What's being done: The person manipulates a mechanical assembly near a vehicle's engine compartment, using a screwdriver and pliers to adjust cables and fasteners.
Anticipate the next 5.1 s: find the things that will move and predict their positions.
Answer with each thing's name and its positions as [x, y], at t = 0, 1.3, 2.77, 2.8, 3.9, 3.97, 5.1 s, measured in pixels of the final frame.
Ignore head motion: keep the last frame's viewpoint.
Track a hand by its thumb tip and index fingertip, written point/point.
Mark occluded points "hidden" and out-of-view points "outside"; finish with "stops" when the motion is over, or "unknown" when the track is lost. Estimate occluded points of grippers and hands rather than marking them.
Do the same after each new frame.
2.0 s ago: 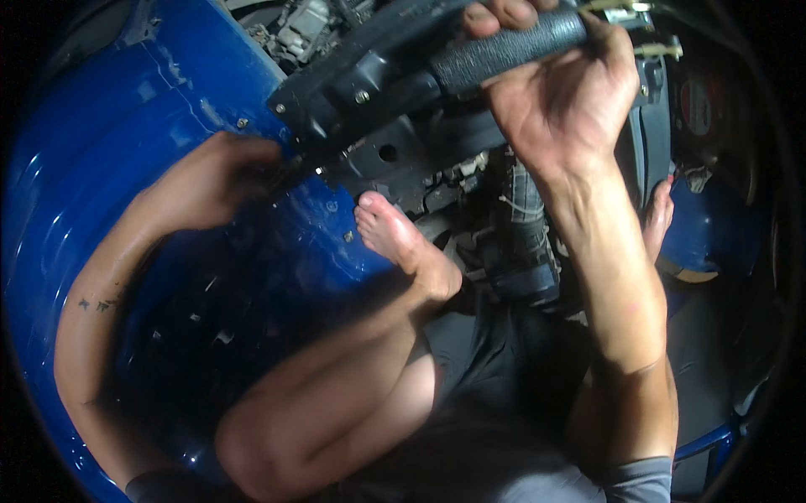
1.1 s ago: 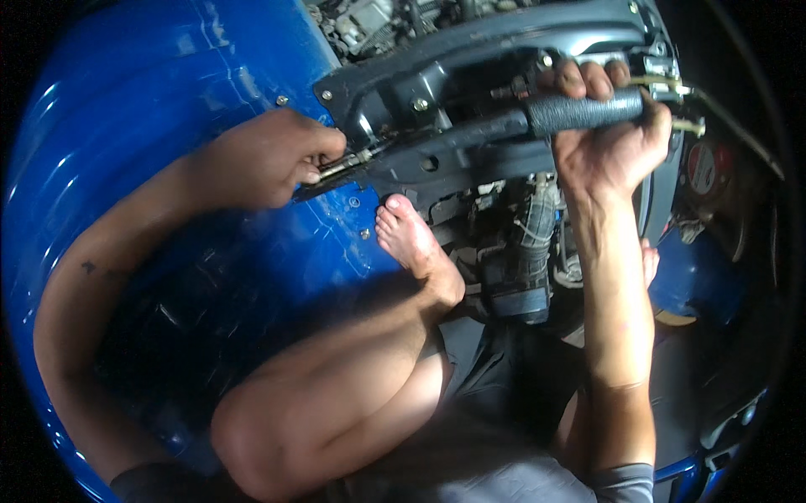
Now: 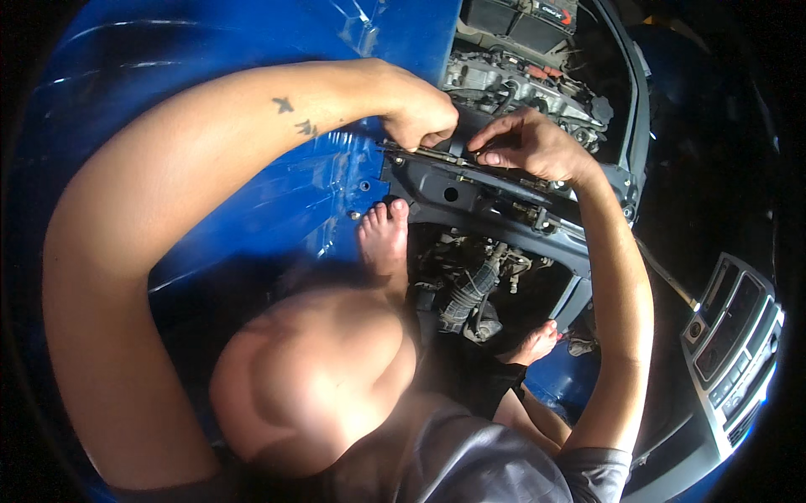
brake cable with metal rod end: [438, 156] [424, 149] hidden hidden [388, 152] [403, 151] [425, 145]
left hand: [407, 145]/[416, 141] [398, 144]/[402, 132] [389, 123]/[390, 127] [389, 120]/[389, 122] [370, 138]/[379, 140] [375, 135]/[384, 137] [394, 134]/[395, 131]
right hand: [484, 159]/[473, 148] [460, 156]/[422, 153] [457, 166]/[458, 168] [459, 170]/[460, 173] [619, 222]/[613, 223] [625, 203]/[622, 206] [675, 224]/[677, 211]

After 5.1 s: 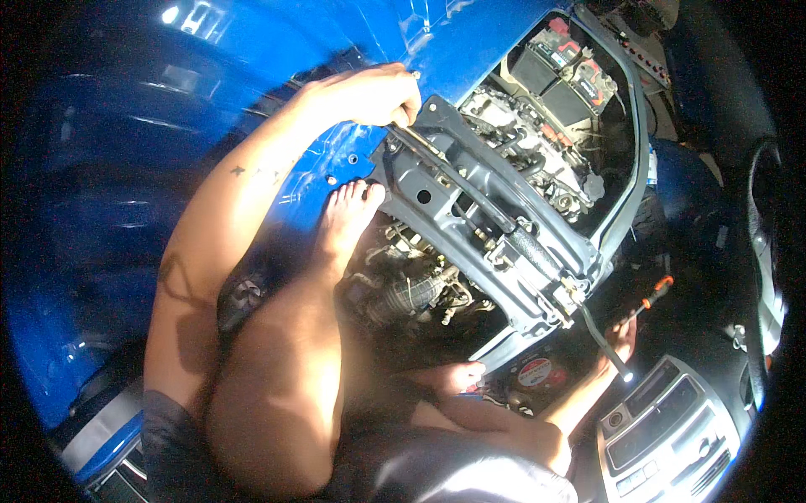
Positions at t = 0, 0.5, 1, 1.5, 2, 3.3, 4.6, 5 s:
brake cable with metal rod end: [422, 142] [422, 131] [488, 192] [471, 177] [435, 141] [402, 130] [393, 132] [401, 138]
screwdriver with orange and black handle: [645, 304] [641, 431] [702, 246] [640, 270] [618, 265] [590, 252] [587, 251] [585, 243]
left hand: [401, 121]/[403, 120] [403, 106]/[406, 105] [519, 188]/[509, 176] [516, 208]/[484, 193] [437, 133]/[420, 139] [392, 112]/[401, 119] [364, 121]/[395, 123] [373, 126]/[410, 128]
right hand: [626, 322]/[632, 311] [639, 413]/[648, 406] [725, 245]/[714, 202] [658, 262]/[648, 241] [629, 249]/[617, 257] [596, 231]/[586, 244] [591, 228]/[583, 246] [584, 220]/[578, 230]

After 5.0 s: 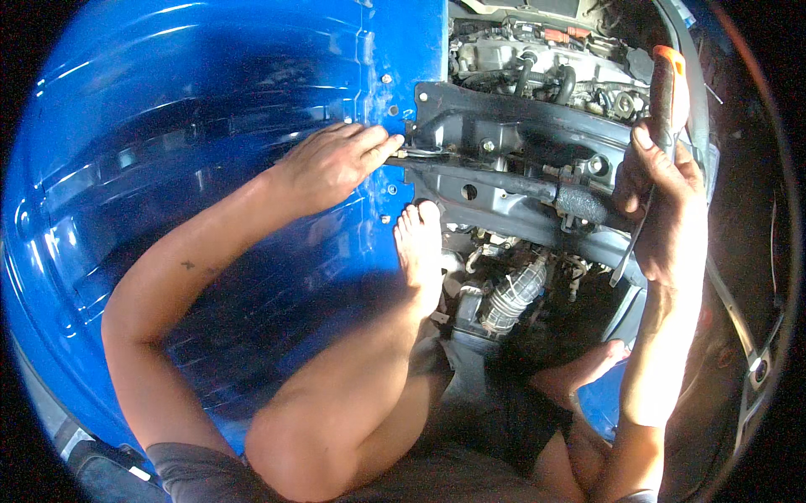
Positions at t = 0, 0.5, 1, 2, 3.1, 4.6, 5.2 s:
brake cable with metal rod end: [395, 153] [394, 147] [399, 149] [398, 153] [391, 162] [484, 162] [459, 151]
screwdriver with orange and black handle: [657, 157] [504, 110] [427, 114] [472, 89] [464, 143] [487, 93] [462, 122]
left hand: [361, 162]/[397, 138] [368, 138]/[385, 131] [380, 147]/[384, 143] [376, 155]/[376, 154] [364, 176]/[365, 167] [454, 137]/[450, 138] [457, 152]/[452, 140]
right hand: [638, 124]/[641, 142] [465, 133]/[493, 125] [423, 146]/[426, 131] [535, 51]/[482, 21] [483, 159]/[508, 116] [506, 57]/[511, 37] [562, 85]/[544, 94]

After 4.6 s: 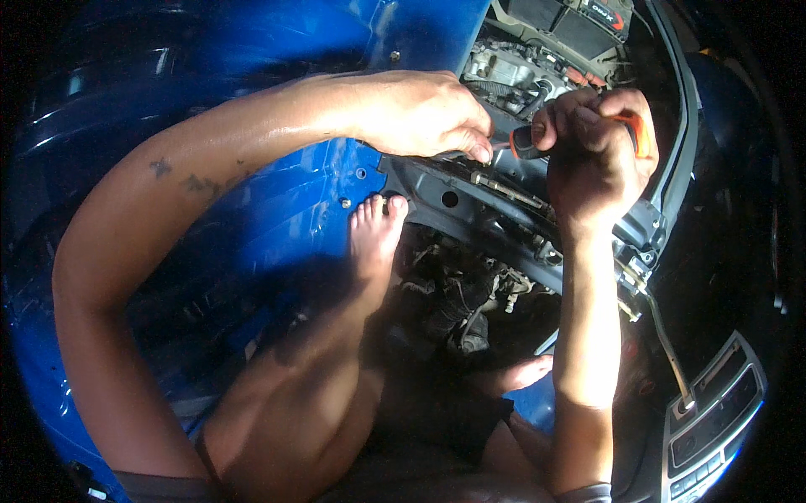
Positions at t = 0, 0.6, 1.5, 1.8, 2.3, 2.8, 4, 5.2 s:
brake cable with metal rod end: [501, 187] [496, 177] hidden hidden hidden hidden hidden [396, 151]
screwdriver with orange and black handle: [554, 138] [558, 178] [511, 141] [503, 91] [492, 61] [483, 40] [552, 69] [514, 173]
left hand: [483, 154]/[469, 149] [498, 179]/[488, 161] unknown
right hand: [590, 118]/[604, 104] [669, 212]/[636, 192] [580, 175]/[499, 80] [450, 92]/[469, 33] [462, 31]/[473, 36] [440, 10]/[452, 25] [473, 10]/[482, 39] [528, 191]/[506, 156]

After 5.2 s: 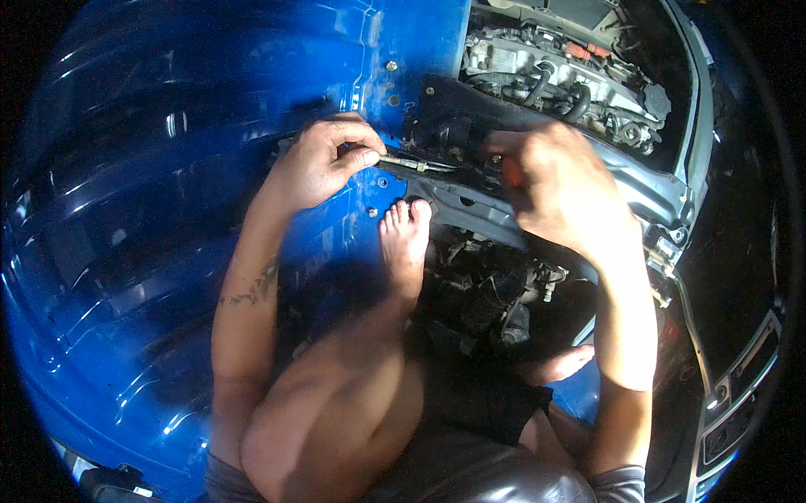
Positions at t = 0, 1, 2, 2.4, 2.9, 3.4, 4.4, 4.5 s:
brake cable with metal rod end: [402, 162] [433, 166] [413, 163] [423, 162] [414, 158] [409, 162] stops
screwdriver with orange and black handle: [514, 170] [493, 165] [469, 156] [476, 163] [470, 174] [461, 182] [455, 178] [462, 174]
left hand: [376, 156]/[377, 154] [408, 157]/[410, 138] [394, 153]/[401, 138] [406, 157]/[412, 146] [398, 152]/[407, 145] [393, 150]/[401, 147] [398, 138]/[405, 137] [395, 138]/[403, 138]
right hand: [531, 186]/[503, 153] [496, 180]/[472, 157] [457, 170]/[445, 152] [466, 177]/[448, 156] [462, 188]/[443, 161] [456, 191]/[455, 179] [459, 183]/[440, 164] [464, 183]/[448, 168]

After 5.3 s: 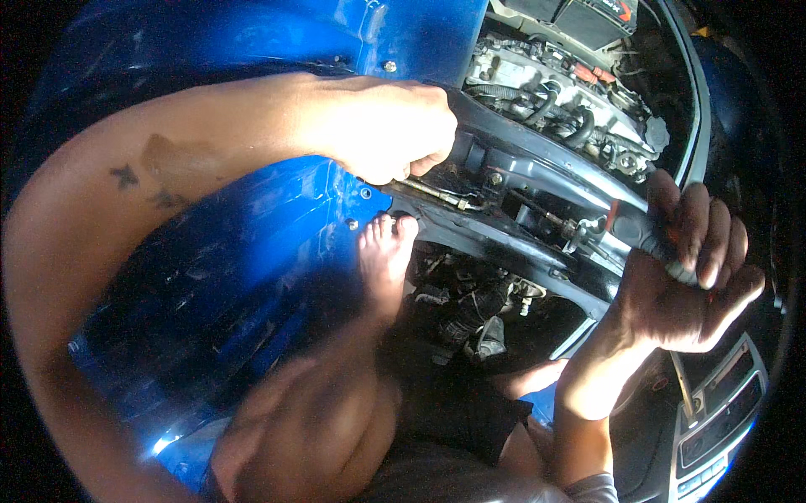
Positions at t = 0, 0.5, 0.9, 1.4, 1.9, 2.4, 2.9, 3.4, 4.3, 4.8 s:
brake cable with metal rod end: [435, 192] [433, 190] [434, 193] [437, 191] [455, 198] [444, 197] [405, 177] [411, 181] hidden hidden
screwdriver with orange and black handle: [617, 224] [389, 277] [320, 247] [314, 196] [302, 191] [299, 204] [306, 193] [294, 161] [424, 275] [487, 240]
left hand: [394, 164]/[403, 169] [401, 157]/[405, 160] [406, 161]/[415, 163] [420, 154]/[427, 156] [438, 172]/[445, 171] [424, 170]/[434, 168] [436, 174]/[450, 174] [444, 177]/[458, 180] [426, 177]/[443, 180] [449, 195]/[470, 198]
right hand: [760, 286]/[717, 295] [287, 414]/[324, 400] [183, 372]/[191, 331] [181, 296]/[192, 269] [184, 290]/[193, 273] [185, 271]/[189, 266] [175, 248]/[177, 248] [160, 128]/[161, 122] [375, 393]/[412, 357] [535, 363]/[544, 337]

